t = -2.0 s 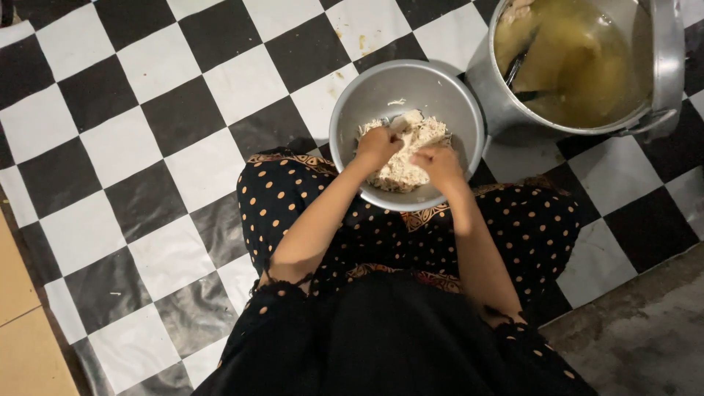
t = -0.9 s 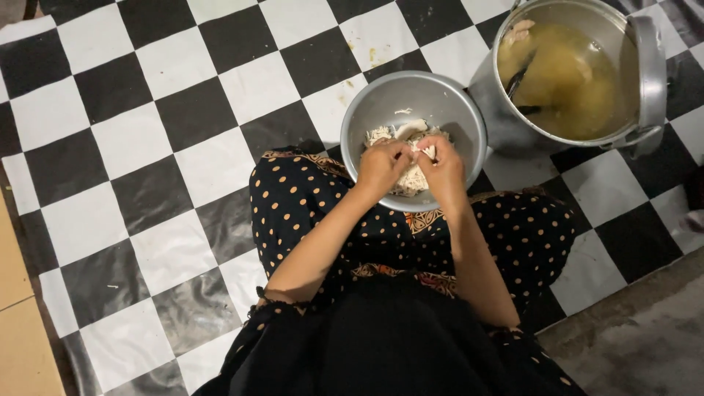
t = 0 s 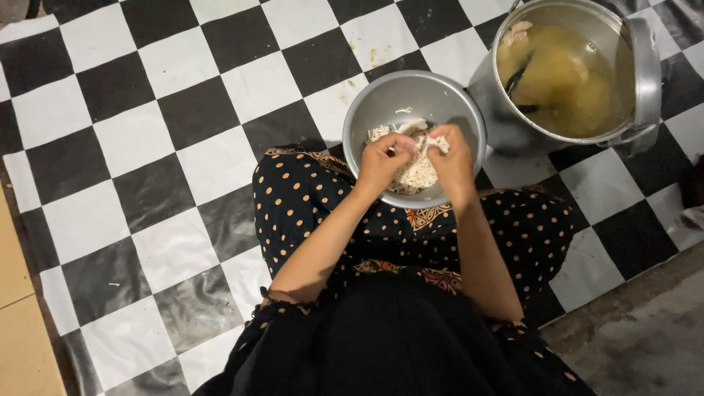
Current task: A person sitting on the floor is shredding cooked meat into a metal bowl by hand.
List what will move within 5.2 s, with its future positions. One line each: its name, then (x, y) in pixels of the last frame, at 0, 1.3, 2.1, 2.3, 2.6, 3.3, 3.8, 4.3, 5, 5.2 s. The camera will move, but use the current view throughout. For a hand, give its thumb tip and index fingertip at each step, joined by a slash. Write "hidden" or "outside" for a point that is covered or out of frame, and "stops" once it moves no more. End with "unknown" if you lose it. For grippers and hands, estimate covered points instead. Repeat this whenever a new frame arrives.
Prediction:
small piece of cooked chicken: (436, 144) (432, 150) (441, 146) (426, 144) (423, 144) (414, 147) (420, 148) (411, 148) (421, 154) (418, 145)
right hand: (430, 150)/(432, 136) (425, 159)/(436, 133) (432, 152)/(437, 135) (433, 145)/(429, 129) (430, 152)/(425, 123) (427, 153)/(425, 145) (424, 156)/(430, 138) (426, 155)/(423, 148) (427, 155)/(431, 145) (432, 155)/(425, 149)

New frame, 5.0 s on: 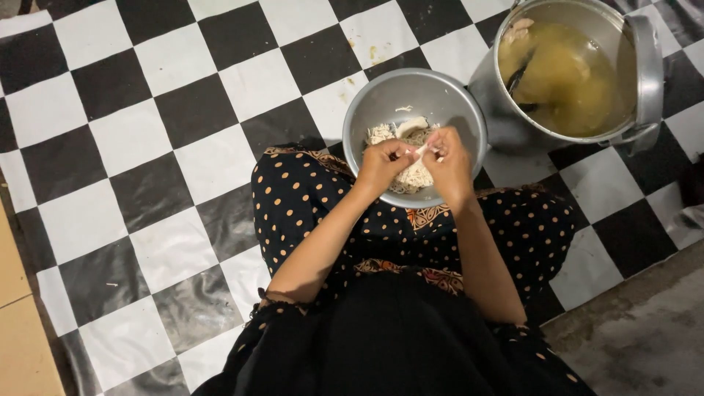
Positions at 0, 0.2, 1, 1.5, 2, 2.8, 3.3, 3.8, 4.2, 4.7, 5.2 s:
small piece of cooked chicken: (420, 151) (418, 142) (422, 148) (417, 147) (417, 141) (430, 132) (427, 142) (425, 149) hidden hidden hidden
large chunk of cooked chicken: (412, 124) (412, 124) (412, 124) (412, 124) (412, 124) (412, 124) (412, 124) (412, 124) (418, 114) (435, 126) (429, 135)
left hand: (415, 161)/(415, 154) (410, 154)/(413, 148) (414, 156)/(413, 155) (410, 153)/(410, 149) (418, 151)/(413, 140) (421, 139)/(423, 132) (426, 160)/(421, 159) (422, 154)/(418, 153) (418, 129)/(411, 120) (425, 137)/(428, 132) (417, 137)/(422, 126)
right hand: (427, 152)/(431, 142) (431, 152)/(425, 146) (426, 150)/(430, 139) (426, 152)/(427, 139) (420, 151)/(419, 144) (444, 130)/(439, 124) (450, 134)/(449, 127) (430, 155)/(428, 147) (440, 148)/(438, 141) (437, 141)/(442, 113) (436, 149)/(440, 118)

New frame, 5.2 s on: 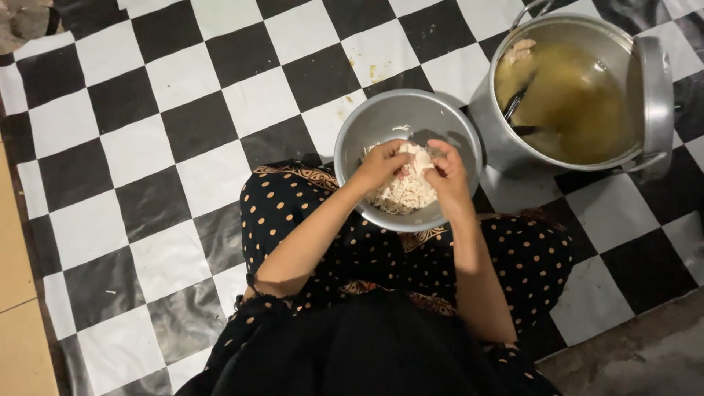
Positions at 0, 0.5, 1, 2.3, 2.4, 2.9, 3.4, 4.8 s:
left hand: (407, 159)/(413, 148) (402, 163)/(405, 148) (410, 172)/(417, 154) (416, 169)/(419, 166) (420, 172)/(418, 167) (418, 175)/(420, 169) (418, 175)/(418, 171) (412, 168)/(413, 159)
right hand: (425, 173)/(430, 142) (432, 164)/(439, 150) (423, 168)/(427, 149) (421, 172)/(424, 163) (423, 174)/(428, 164) (423, 174)/(425, 164) (419, 174)/(422, 165) (437, 170)/(432, 163)

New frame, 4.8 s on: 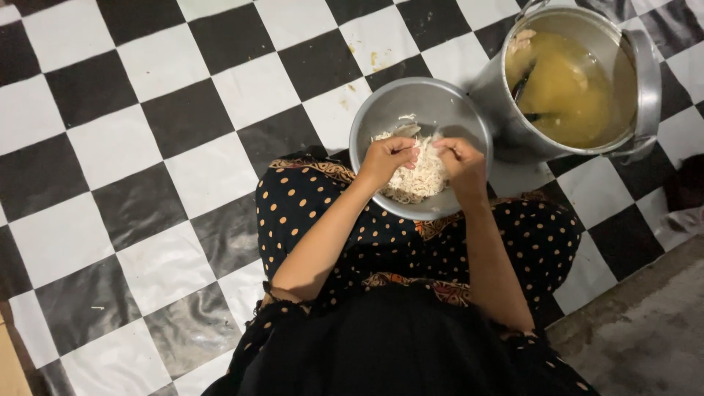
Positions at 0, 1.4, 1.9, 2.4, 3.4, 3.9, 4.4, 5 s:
white piece of cooked chicken: (407, 131) (407, 131) (407, 131) (407, 131) (404, 130) (403, 130) (413, 126) (427, 135)
left hand: (413, 152)/(413, 143) (417, 155)/(417, 148) (419, 153)/(416, 147) (417, 155)/(417, 149) (391, 161)/(389, 162) (386, 139)/(387, 138) (407, 143)/(403, 140) (414, 149)/(417, 140)
right hand: (441, 153)/(435, 146) (449, 155)/(442, 147) (445, 153)/(439, 149) (446, 155)/(435, 149) (431, 151)/(430, 151) (403, 136)/(404, 135) (414, 127)/(418, 120) (447, 134)/(444, 118)

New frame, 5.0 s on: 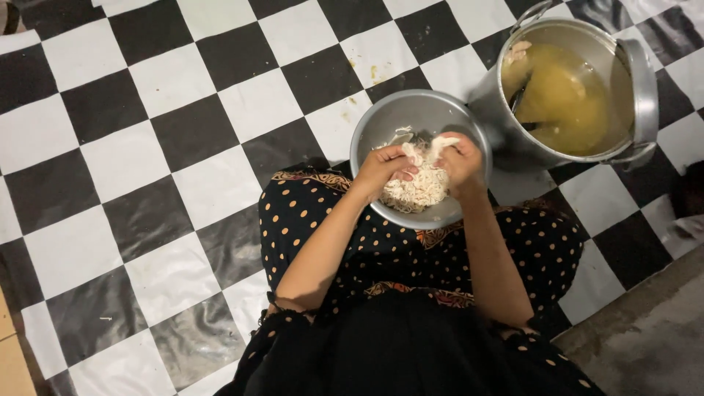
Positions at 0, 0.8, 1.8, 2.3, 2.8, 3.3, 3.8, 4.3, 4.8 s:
white piece of cooked chicken: (425, 148) (409, 155) (409, 161) (406, 160) (406, 162) (409, 161) (410, 161) stops
left hand: (412, 162)/(414, 153) (414, 164)/(412, 156) (415, 165)/(411, 167) (409, 164)/(410, 163) (410, 164)/(410, 159) (411, 171)/(408, 165) (409, 167)/(407, 170) (411, 167)/(409, 162) (415, 166)/(412, 158)
right hand: (443, 147)/(440, 132) (418, 164)/(423, 147) (421, 168)/(426, 151) (428, 164)/(427, 158) (436, 167)/(428, 162) (435, 163)/(428, 158) (435, 169)/(427, 163) (423, 168)/(423, 161) (429, 165)/(424, 161)

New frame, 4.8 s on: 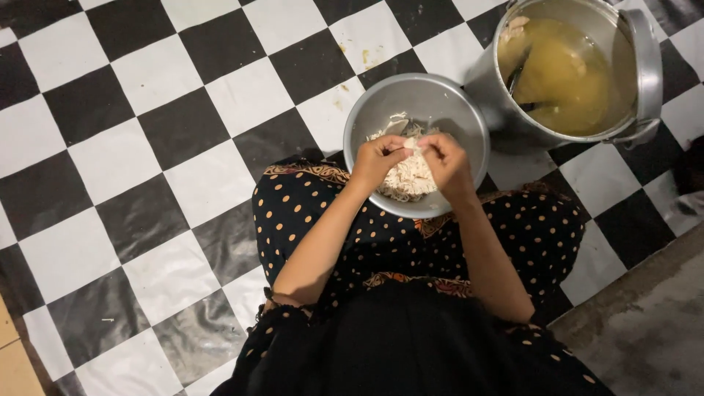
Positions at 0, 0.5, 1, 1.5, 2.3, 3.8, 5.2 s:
white piece of cooked chicken: (410, 144) (411, 145) (412, 144) (411, 143) (415, 145) (392, 143) (407, 150)
left hand: (410, 152)/(407, 144) (409, 153)/(407, 150) (410, 153)/(409, 146) (408, 151)/(406, 145) (407, 153)/(408, 148) (394, 148)/(395, 134) (409, 159)/(403, 131)
right hand: (424, 151)/(419, 147) (421, 154)/(420, 148) (417, 154)/(419, 147) (418, 153)/(414, 144) (425, 151)/(418, 141) (438, 154)/(435, 135) (414, 156)/(415, 146)

